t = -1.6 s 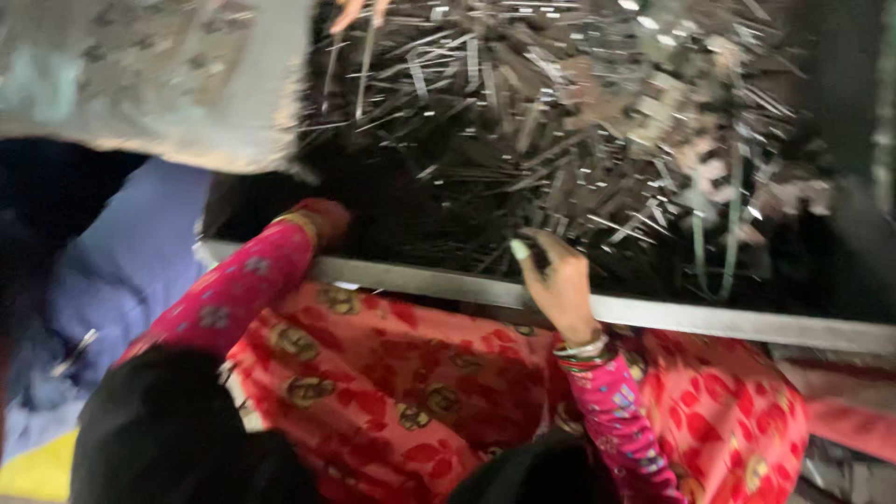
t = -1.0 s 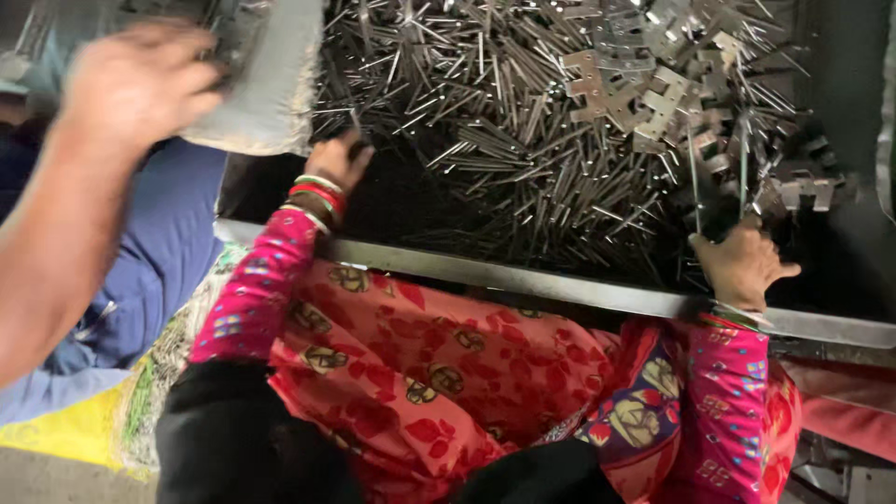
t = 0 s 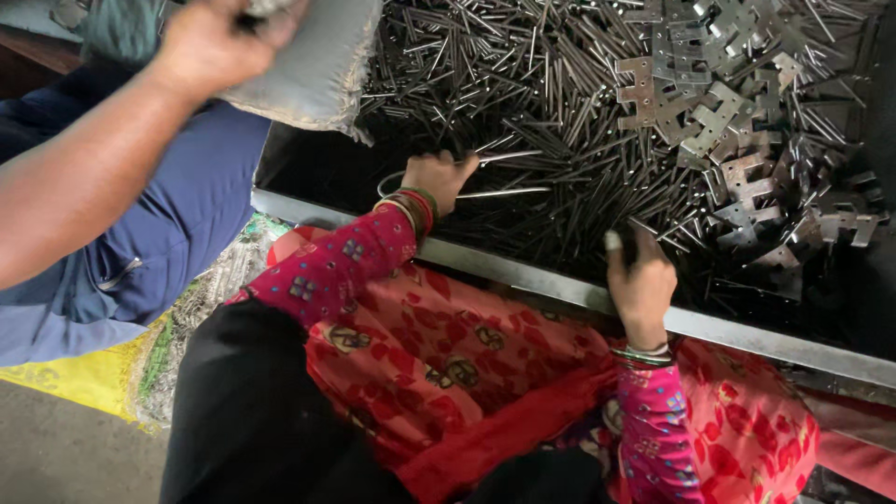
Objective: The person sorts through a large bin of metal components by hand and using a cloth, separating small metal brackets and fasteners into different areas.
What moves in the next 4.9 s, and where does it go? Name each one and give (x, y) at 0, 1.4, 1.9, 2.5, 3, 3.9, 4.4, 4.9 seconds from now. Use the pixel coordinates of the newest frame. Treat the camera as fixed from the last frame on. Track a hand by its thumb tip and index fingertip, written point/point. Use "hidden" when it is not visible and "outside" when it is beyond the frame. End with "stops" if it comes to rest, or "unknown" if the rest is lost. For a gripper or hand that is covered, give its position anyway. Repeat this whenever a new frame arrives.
U-shaped metal tongs: (469, 176) (513, 150) (616, 199) (717, 197) (779, 223) (605, 215) stops
notched metal hinge plate: hidden hidden hidden hidden hidden (512, 174) (487, 240) (480, 164)
notched metal hinge plate: hidden hidden hidden hidden hidden (668, 105) (665, 83) (580, 124)
left hand: (454, 182)/(468, 158) (526, 184)/(533, 185) (572, 234)/(557, 197) (721, 206)/(693, 168) (630, 225)/(615, 174) (497, 186)/(491, 184) (470, 245)/(480, 218) (478, 176)/(471, 168)
right hand: (615, 238)/(633, 223) (511, 299)/(544, 251) (713, 199)/(709, 191) (775, 176)/(775, 169) outside (654, 124)/(670, 113) (655, 104)/(668, 91) (569, 134)/(574, 131)

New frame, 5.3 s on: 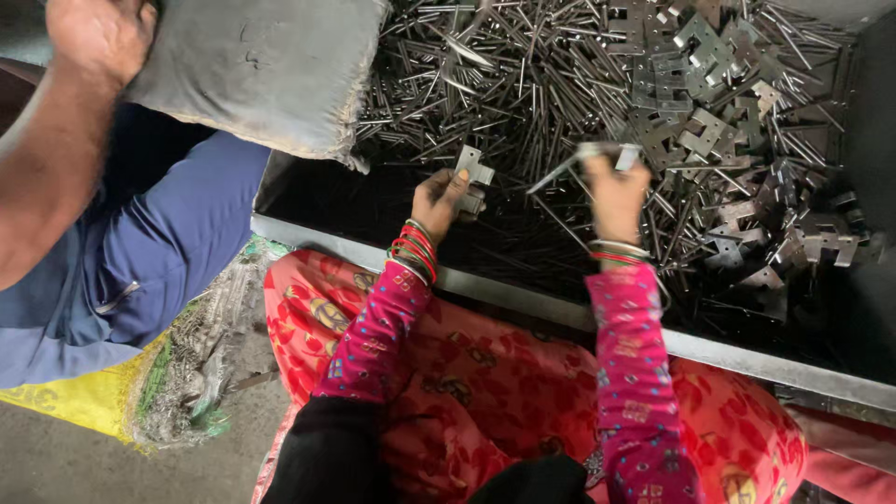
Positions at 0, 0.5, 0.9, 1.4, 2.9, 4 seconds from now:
notched metal hinge plate: (472, 179) (511, 189) hidden hidden hidden hidden
notched metal hinge plate: (610, 155) (536, 214) hidden hidden hidden hidden
notched metal hinge plate: hidden hidden hidden (659, 132) (699, 255) (678, 260)
left hand: (464, 174)/(473, 184) (501, 206)/(502, 192) (270, 50)/(255, 9) (432, 239)/(432, 225) (444, 258)/(430, 243) (439, 237)/(436, 226)
right hand: (590, 154)/(597, 153) (553, 197)/(543, 186) (660, 158)/(679, 135) (645, 162)/(671, 137) (719, 250)/(702, 244) (683, 257)/(691, 241)

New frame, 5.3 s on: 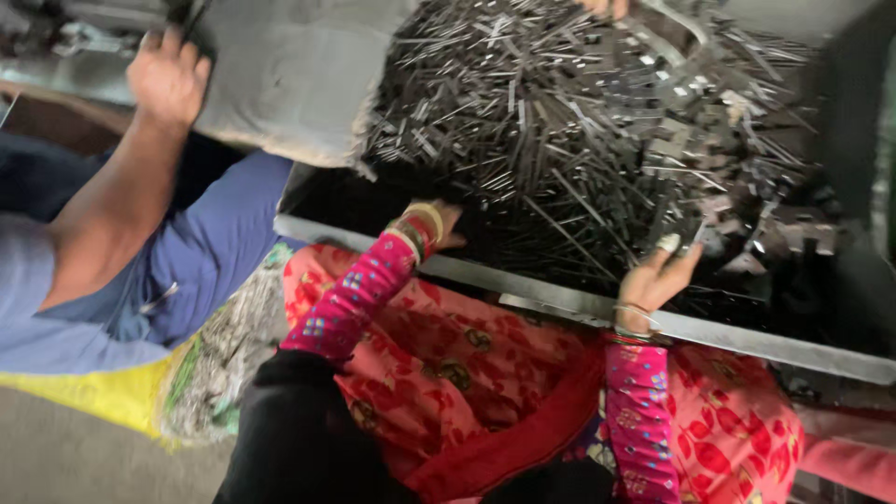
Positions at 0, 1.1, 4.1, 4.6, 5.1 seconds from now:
left hand: (464, 239)/(456, 211) (434, 188)/(423, 179) unknown
right hand: (675, 237)/(694, 225) (587, 236)/(601, 244) (586, 255)/(593, 264) stops

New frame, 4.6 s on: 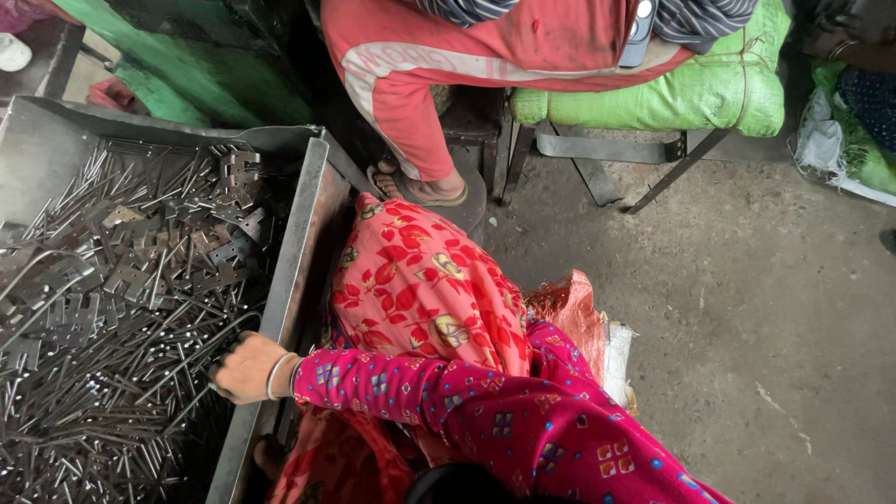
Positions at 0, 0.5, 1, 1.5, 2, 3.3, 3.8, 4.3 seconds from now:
right hand: (221, 387)/(236, 376) (223, 385)/(237, 374) (223, 371)/(237, 361) (220, 367)/(231, 354) (225, 370)/(239, 358) (206, 412)/(209, 403) (209, 416)/(209, 403) (195, 414)/(184, 408)

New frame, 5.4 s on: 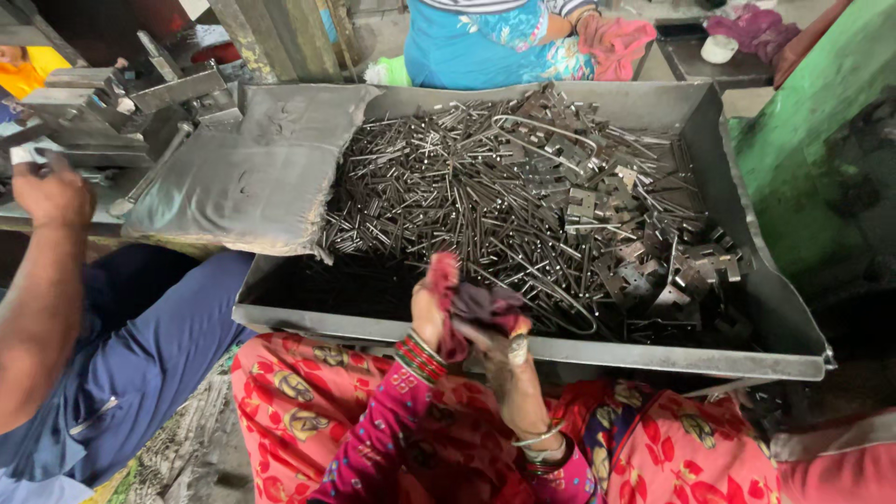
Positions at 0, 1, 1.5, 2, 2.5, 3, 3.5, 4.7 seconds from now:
maroon cloth rag: (469, 302) (463, 311) (494, 314) (501, 313) (525, 294) (512, 292) (513, 294) (493, 319)
left hand: (432, 258)/(453, 265) (437, 295)/(439, 282) (511, 310)/(503, 284) (506, 317)/(491, 282) (519, 300)/(519, 285) (496, 298)/(495, 280) (498, 296)/(495, 282) (481, 308)/(485, 317)
right hand: (518, 343)/(472, 319) (809, 98)/(749, 93) (511, 326)/(498, 294) (500, 345)/(496, 319) (530, 315)/(541, 287) (490, 356)/(485, 326) (492, 360)/(492, 322) (505, 390)/(496, 323)

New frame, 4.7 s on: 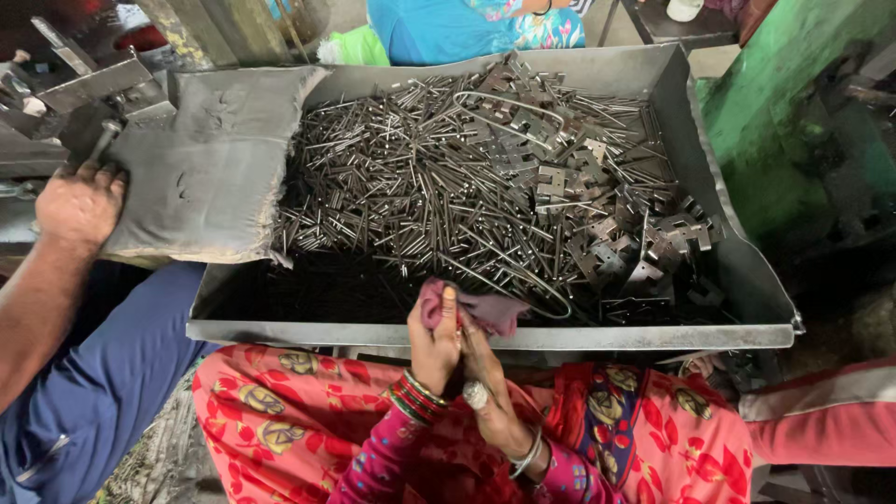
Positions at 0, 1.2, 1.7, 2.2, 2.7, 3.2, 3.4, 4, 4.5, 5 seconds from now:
maroon cloth rag: (465, 308) (454, 317) (472, 309) (450, 333) (455, 308) (444, 330) (444, 336) (461, 297) (468, 334) (435, 299)
left hand: (452, 297)/(457, 306) (442, 311)/(450, 328) (478, 333)/(460, 296) (415, 311)/(424, 306) (428, 323)/(459, 301) (434, 328)/(445, 320) (437, 327)/(443, 321) (491, 348)/(468, 303) (438, 319)/(435, 322) (421, 311)/(441, 305)
right hand: (480, 384)/(468, 313) (482, 382)/(471, 294) (445, 411)/(471, 328) (435, 441)/(444, 344) (448, 423)/(473, 325) (454, 413)/(457, 317) (483, 397)/(458, 307) (521, 321)/(477, 302) (485, 342)/(449, 325) (481, 371)/(462, 328)

